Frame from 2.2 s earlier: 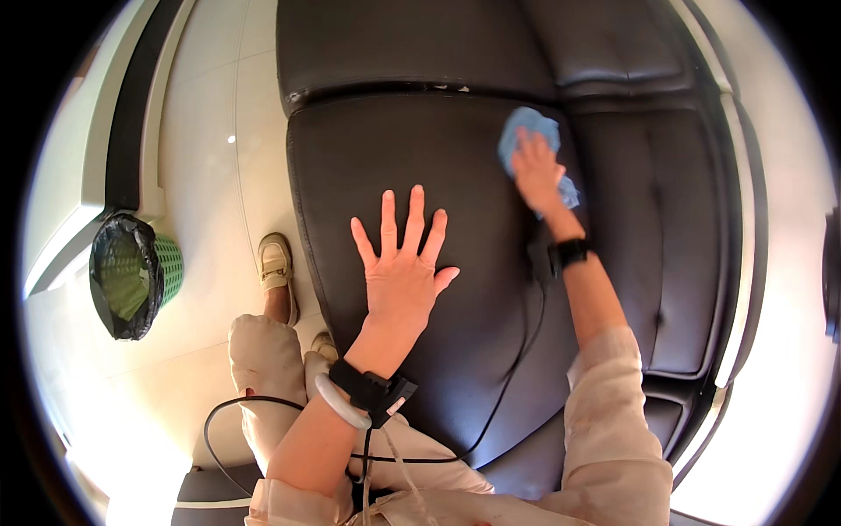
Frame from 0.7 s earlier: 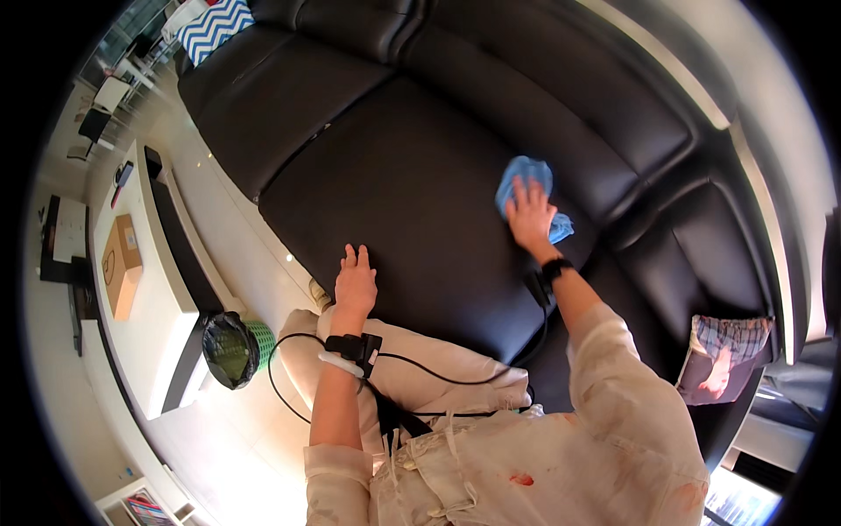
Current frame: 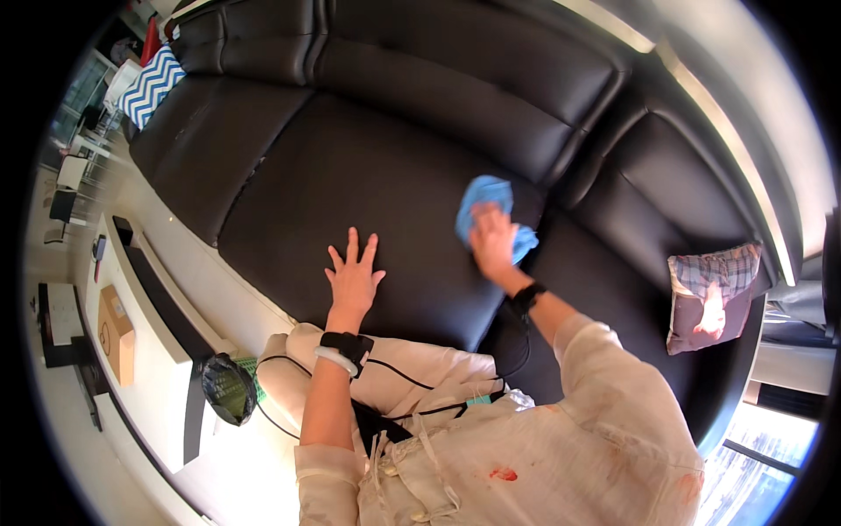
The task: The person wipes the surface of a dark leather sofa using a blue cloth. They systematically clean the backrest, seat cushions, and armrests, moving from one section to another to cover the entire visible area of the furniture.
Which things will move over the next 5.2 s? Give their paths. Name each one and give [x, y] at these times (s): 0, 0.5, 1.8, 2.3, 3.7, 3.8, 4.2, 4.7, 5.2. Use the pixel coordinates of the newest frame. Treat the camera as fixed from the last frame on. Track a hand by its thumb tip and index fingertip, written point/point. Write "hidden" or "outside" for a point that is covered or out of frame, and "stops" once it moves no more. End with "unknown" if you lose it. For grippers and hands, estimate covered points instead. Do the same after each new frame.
blue cloth: [491, 217] [511, 213] [520, 195] [534, 202] [494, 234] [506, 221] [506, 212] [468, 211] [409, 163]
right hand: [480, 232]/[482, 212] [503, 206]/[505, 196] [508, 191]/[509, 185] [527, 195]/[528, 189] [489, 237]/[488, 225] [502, 221]/[501, 211] [502, 206]/[504, 200] [463, 215]/[461, 192] [386, 174]/[387, 152]

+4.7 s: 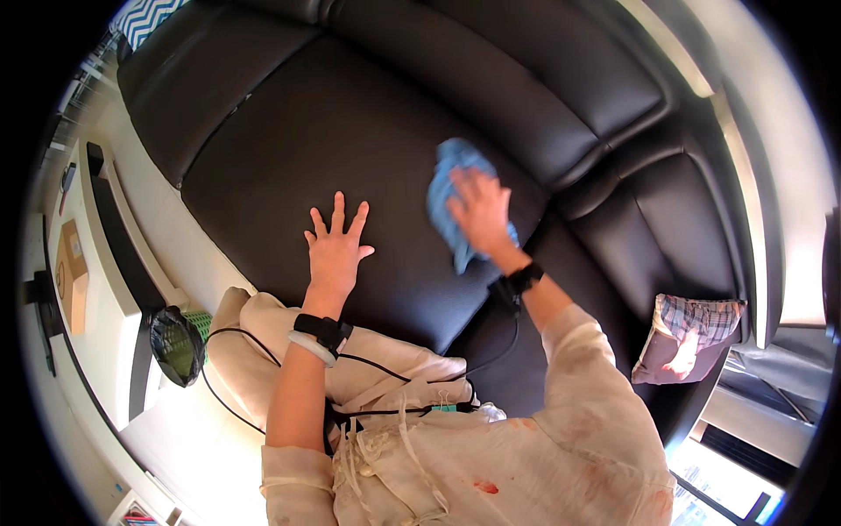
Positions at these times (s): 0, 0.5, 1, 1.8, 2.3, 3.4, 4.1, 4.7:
blue cloth: [463, 200] [408, 132] [544, 115] [520, 132] [454, 198] [383, 121] [352, 313] [327, 296]
left hand: [369, 250]/[365, 203] [374, 252]/[370, 203] [371, 252]/[367, 202] [369, 253]/[366, 203] [371, 248]/[367, 201] [283, 257]/[270, 232] [228, 334]/[215, 319] [230, 307]/[222, 295]
right hand: [455, 204]/[460, 178] [379, 139]/[385, 115] [538, 117]/[537, 104] [525, 135]/[520, 123] [457, 205]/[447, 187] [368, 140]/[371, 113] [336, 328]/[321, 311] [324, 326]/[308, 320]

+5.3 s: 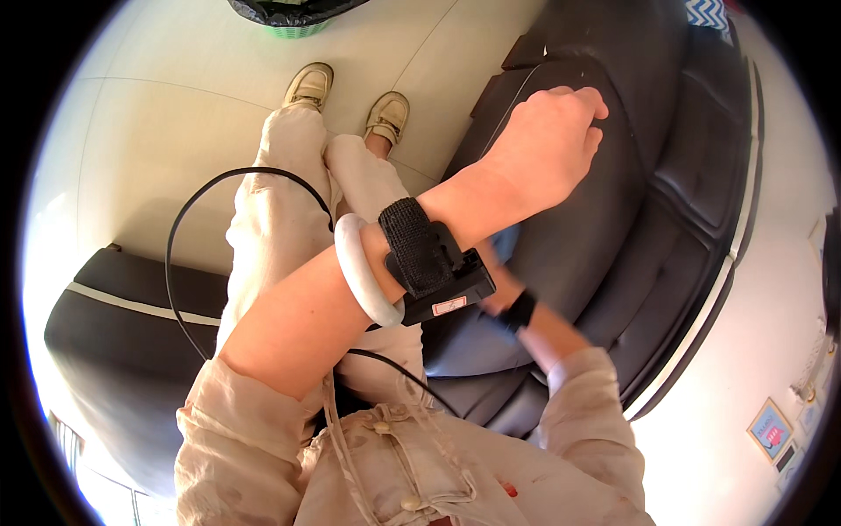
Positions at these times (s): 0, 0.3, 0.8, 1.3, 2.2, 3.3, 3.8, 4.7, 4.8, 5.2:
blue cloth: [503, 241] [492, 233] [418, 320] [461, 274] [445, 304] [536, 87] [545, 75] [515, 162] [570, 102] [563, 137]
left hand: [589, 129]/[591, 113] [584, 116]/[584, 101] [586, 118]/[582, 105] [583, 119]/[580, 107] [578, 156]/[574, 144] [594, 176]/[617, 156] [596, 183]/[621, 158] [587, 174]/[605, 163] [577, 166]/[595, 155] [570, 162]/[583, 153]
right hand: [444, 260]/[438, 242] [444, 248]/[432, 233] [390, 339]/[379, 318] [422, 306]/[422, 296] [426, 321]/[416, 311] [519, 118]/[524, 114] [520, 98]/[530, 95] [546, 171]/[554, 162] [553, 106]/[561, 84] [533, 146]/[562, 127]

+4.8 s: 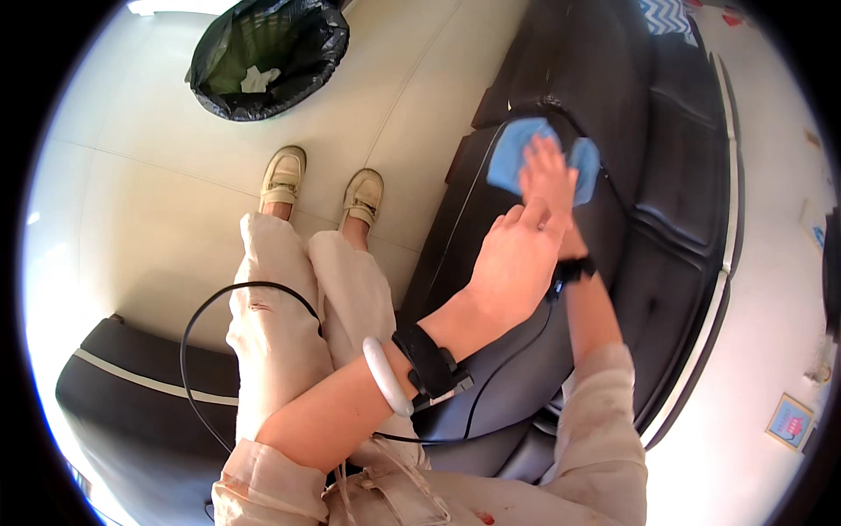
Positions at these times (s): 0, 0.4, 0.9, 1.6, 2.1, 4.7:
blue cloth: [540, 162] [536, 199] [500, 312] [516, 304] [524, 183] [358, 362]
left hand: [544, 237]/[559, 224] [538, 234]/[549, 223] [530, 302]/[507, 269] [516, 356]/[524, 343] [540, 198]/[546, 164] [334, 385]/[337, 381]
right hand: [524, 169]/[530, 145] [508, 213]/[533, 191] [568, 306]/[572, 280] [557, 276]/[580, 270] [551, 278]/[576, 272] [551, 270]/[576, 264]

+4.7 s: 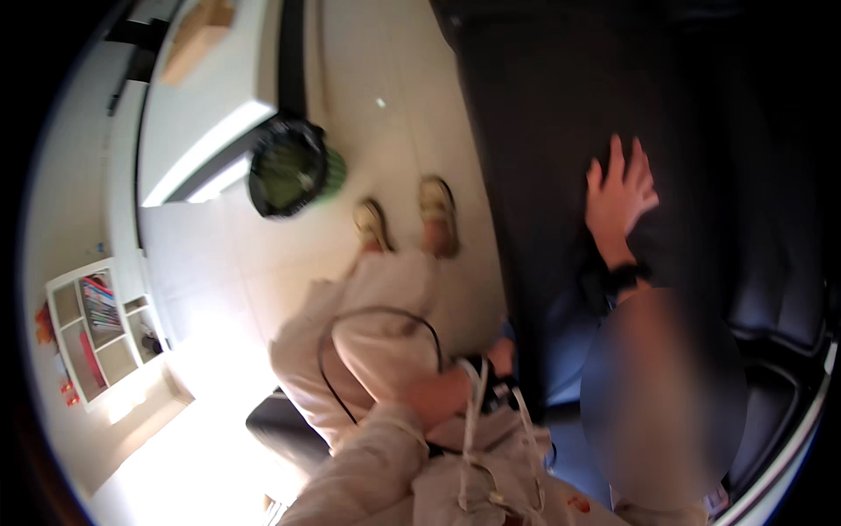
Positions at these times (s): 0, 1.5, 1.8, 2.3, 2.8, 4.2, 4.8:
blue cloth: [507, 339] [563, 141] [527, 63] [594, 139] [622, 121] [672, 315] [668, 326]
left hand: [487, 366]/[491, 363] [581, 183]/[595, 135] [566, 78]/[556, 46] [609, 169]/[624, 134] [505, 94]/[514, 85] [556, 155]/[557, 142] [546, 117]/[550, 105]
right hand: [599, 161]/[619, 136] [613, 177]/[630, 150] [607, 172]/[626, 147] [637, 170]/[653, 148] [619, 127]/[631, 99] [653, 319]/[681, 301] [642, 327]/[670, 311]

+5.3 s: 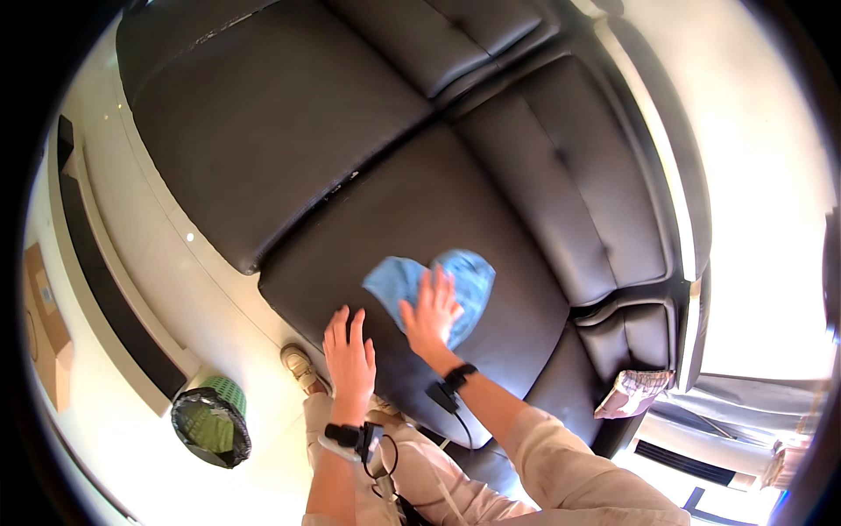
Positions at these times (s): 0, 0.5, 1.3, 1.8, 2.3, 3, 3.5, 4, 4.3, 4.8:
blue cloth: [434, 292] [385, 246] [476, 130] [486, 98] [451, 160] [370, 230] outside outside stops
left hand: [367, 342]/[358, 312] [301, 182]/[276, 127] unknown
right hand: [405, 303]/[429, 274] [352, 272]/[360, 235] [503, 167]/[492, 149] [500, 127]/[497, 108] [461, 160]/[464, 144] [403, 238]/[406, 224] outside outside outside outside

